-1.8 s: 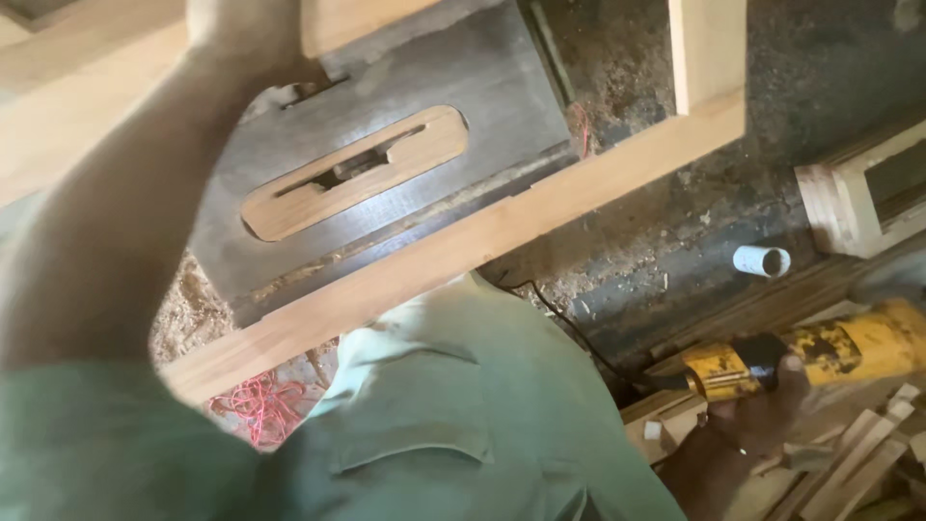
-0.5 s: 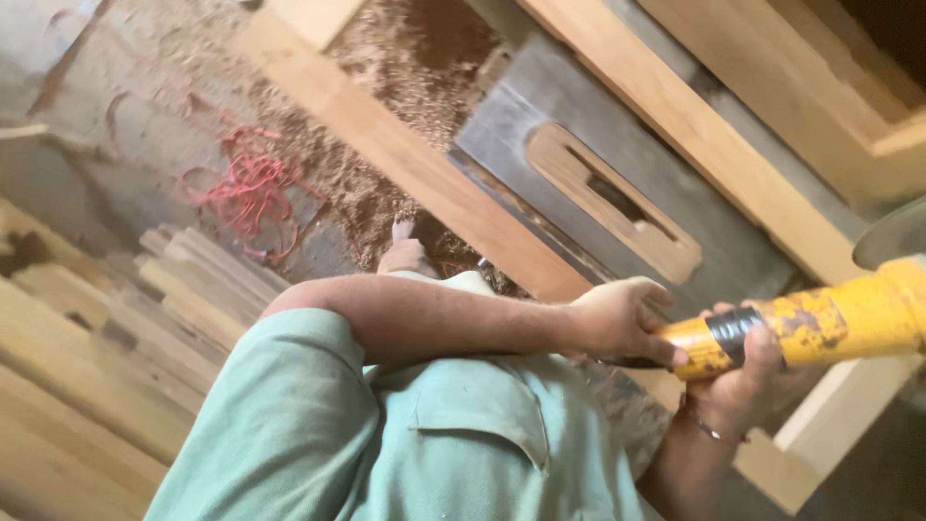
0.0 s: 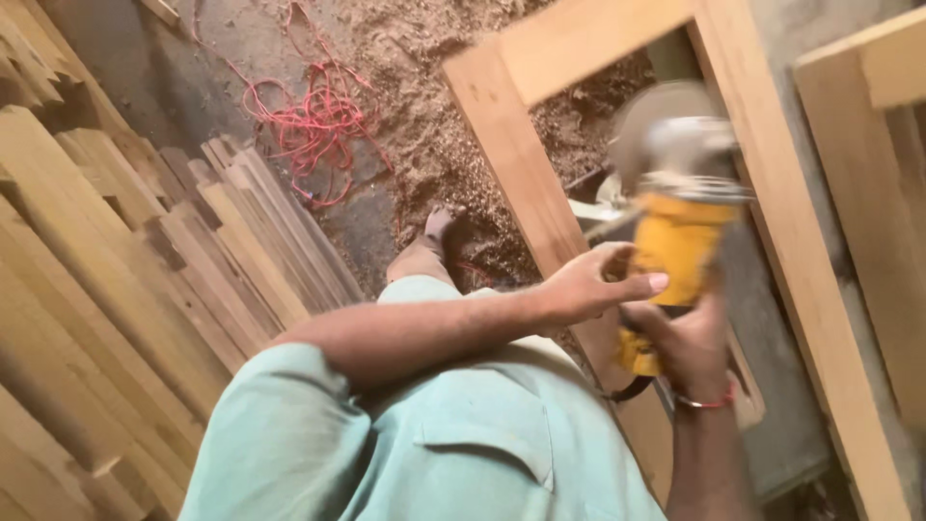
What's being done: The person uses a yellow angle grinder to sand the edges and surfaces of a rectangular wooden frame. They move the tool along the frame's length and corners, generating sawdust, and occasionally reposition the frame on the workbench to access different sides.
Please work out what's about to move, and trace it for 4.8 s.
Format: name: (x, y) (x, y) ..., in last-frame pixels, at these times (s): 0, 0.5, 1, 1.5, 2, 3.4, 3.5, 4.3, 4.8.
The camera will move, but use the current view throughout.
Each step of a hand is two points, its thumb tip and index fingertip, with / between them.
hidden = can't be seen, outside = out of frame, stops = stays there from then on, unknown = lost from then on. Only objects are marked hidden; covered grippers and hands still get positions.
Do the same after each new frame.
yellow angle grinder: (674, 239) (556, 145) (557, 137) (560, 115) (551, 116) (593, 129) (617, 119) (469, 114) (678, 29)
left hand: (658, 283)/(640, 255) (583, 158)/(585, 142) (573, 138)/(584, 138) (581, 120)/(589, 122) (573, 122)/(581, 125) (617, 137)/(621, 137) (647, 128)/(647, 139) (498, 127)/(497, 129) (712, 22)/(706, 43)
right hand: (632, 301)/(668, 241) (544, 216)/(573, 117) (550, 177)/(581, 117) (555, 157)/(583, 93) (556, 166)/(588, 110) (589, 176)/(625, 105) (611, 165)/(650, 107) (486, 168)/(510, 83) (668, 71)/(693, 29)

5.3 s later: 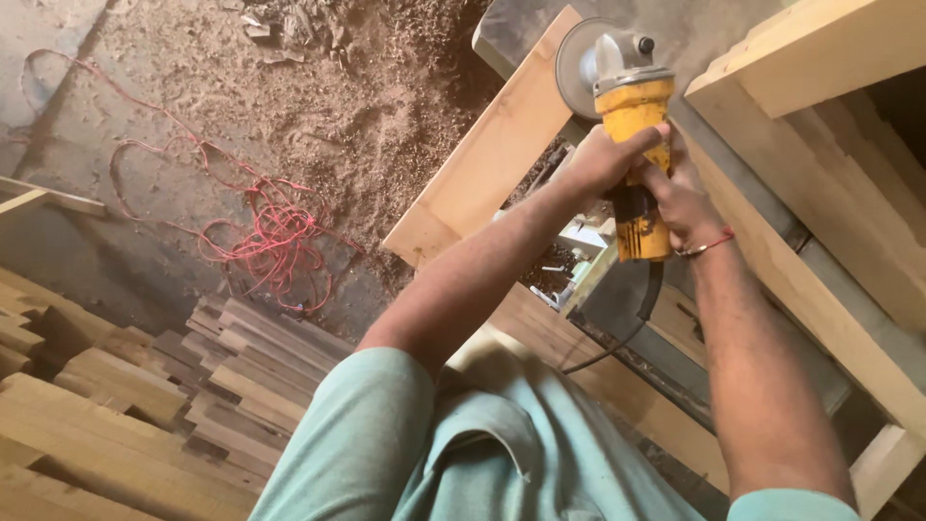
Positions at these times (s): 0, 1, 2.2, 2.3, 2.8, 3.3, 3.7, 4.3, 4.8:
yellow angle grinder: (632, 123) (646, 147) (577, 124) (546, 151) (624, 122) (555, 154) (614, 114) (646, 154) (501, 280)
left hand: (669, 125)/(662, 136) (671, 158)/(670, 160) (601, 132)/(596, 136) (570, 164)/(571, 160) (653, 134)/(647, 140) (584, 174)/(585, 171) (643, 120)/(637, 135) (674, 167)/(665, 171) (526, 294)/(519, 269)
right hand: (637, 156)/(646, 119) (638, 187)/(659, 145) (577, 165)/(591, 122) (550, 202)/(566, 144) (620, 164)/(632, 123) (559, 209)/(571, 165) (602, 150)/(621, 113) (640, 197)/(654, 160) (508, 327)/(520, 257)

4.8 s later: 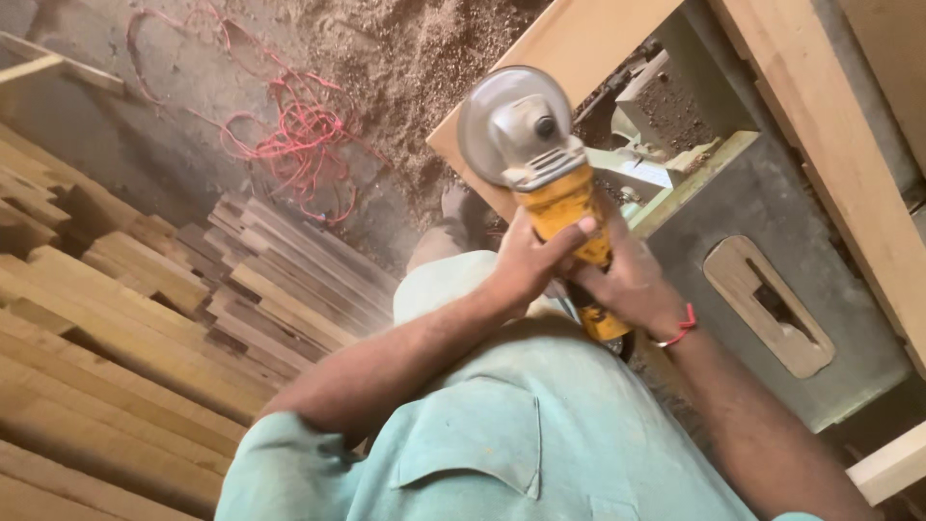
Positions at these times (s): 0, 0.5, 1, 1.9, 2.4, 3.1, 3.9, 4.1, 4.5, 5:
yellow angle grinder: (558, 205) (503, 249) (636, 159) (646, 173) (523, 212) (591, 297) (774, 12) (692, 84) (559, 245) (738, 448)
left hand: (587, 224)/(580, 195) (534, 271)/(531, 241) (668, 178)/(658, 147) (687, 192)/(675, 161) (559, 230)/(552, 195) (618, 320)/(614, 284) (557, 219)/(546, 90) (530, 299)/(509, 185) (579, 274)/(586, 260) (746, 478)/(722, 464)
right hand: (560, 260)/(585, 180) (528, 306)/(539, 217) (636, 216)/(654, 142) (651, 227)/(672, 162) (543, 268)/(558, 181) (591, 344)/(609, 274) (735, 50)/outside (666, 144)/(721, 64) (566, 313)/(605, 226) (715, 496)/(775, 457)

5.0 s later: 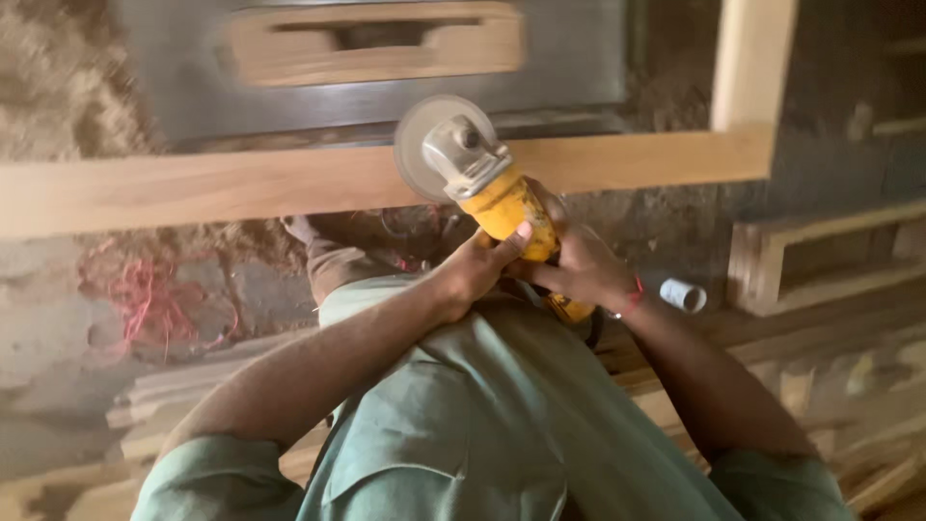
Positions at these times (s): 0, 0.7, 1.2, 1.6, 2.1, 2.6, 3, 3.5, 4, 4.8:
yellow angle grinder: (498, 205) (745, 239) (766, 239) (767, 223) (760, 222) (776, 215) (729, 243) (729, 241) (726, 258) (701, 237)
left hand: (522, 226)/(531, 231) (773, 257)/(751, 251) (789, 266)/(754, 266) (789, 248)/(748, 245) (784, 243)/(752, 238) (793, 242)/(757, 242) (751, 266)/(721, 252) (751, 264)/(732, 257) (756, 282)/(726, 264) (731, 261)/(705, 235)
right hand: (514, 273)/(530, 178) (729, 281)/(756, 238) (760, 273)/(777, 241) (763, 264)/(783, 228) (765, 258)/(782, 217) (795, 248)/(802, 211) (738, 276)/(776, 230) (729, 283)/(757, 240) (733, 295)/(755, 255) (715, 271)/(720, 223)

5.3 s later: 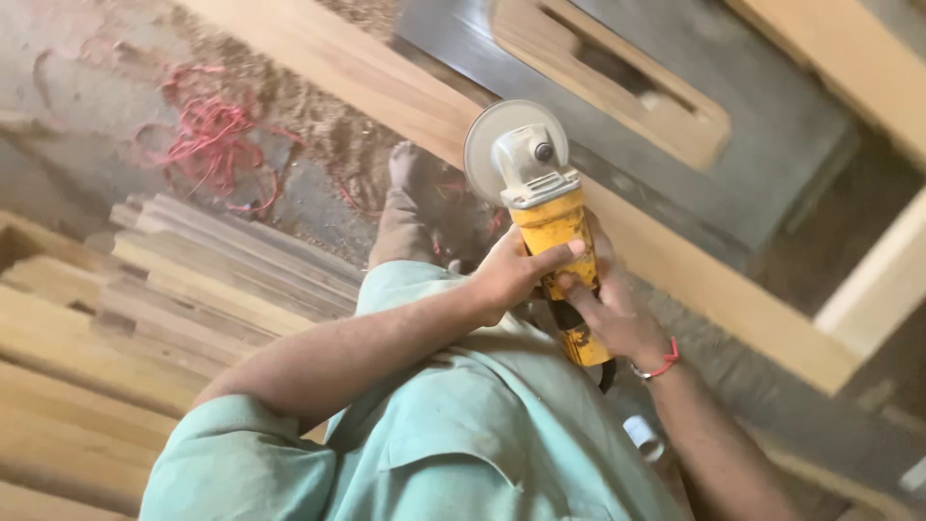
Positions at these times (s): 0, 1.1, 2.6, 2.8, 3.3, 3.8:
yellow angle grinder: (551, 232) outside outside outside outside outside
left hand: (576, 249)/(578, 236) outside outside outside outside outside
right hand: (561, 275)/(565, 226) outside outside outside outside outside

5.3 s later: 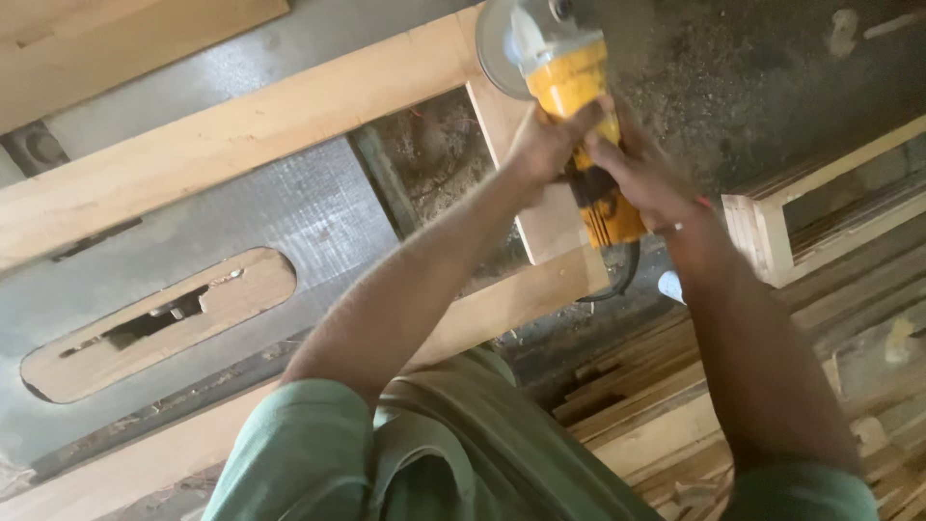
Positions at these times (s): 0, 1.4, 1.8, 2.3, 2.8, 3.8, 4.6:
yellow angle grinder: (570, 94) (598, 234) (611, 357) (563, 187) (545, 197) (572, 257) (389, 141)
left hand: (605, 100)/(594, 105) (633, 252)/(621, 242) (633, 400)/(622, 375) (584, 202)/(571, 190) (582, 213)/(567, 199) (595, 274)/(592, 251) (404, 139)/(411, 129)
right hand: (589, 137)/(601, 86) (612, 279)/(631, 228) (613, 409)/(635, 362) (570, 250)/(597, 185) (558, 254)/(572, 185) (574, 316)/(602, 261) (408, 190)/(432, 113)

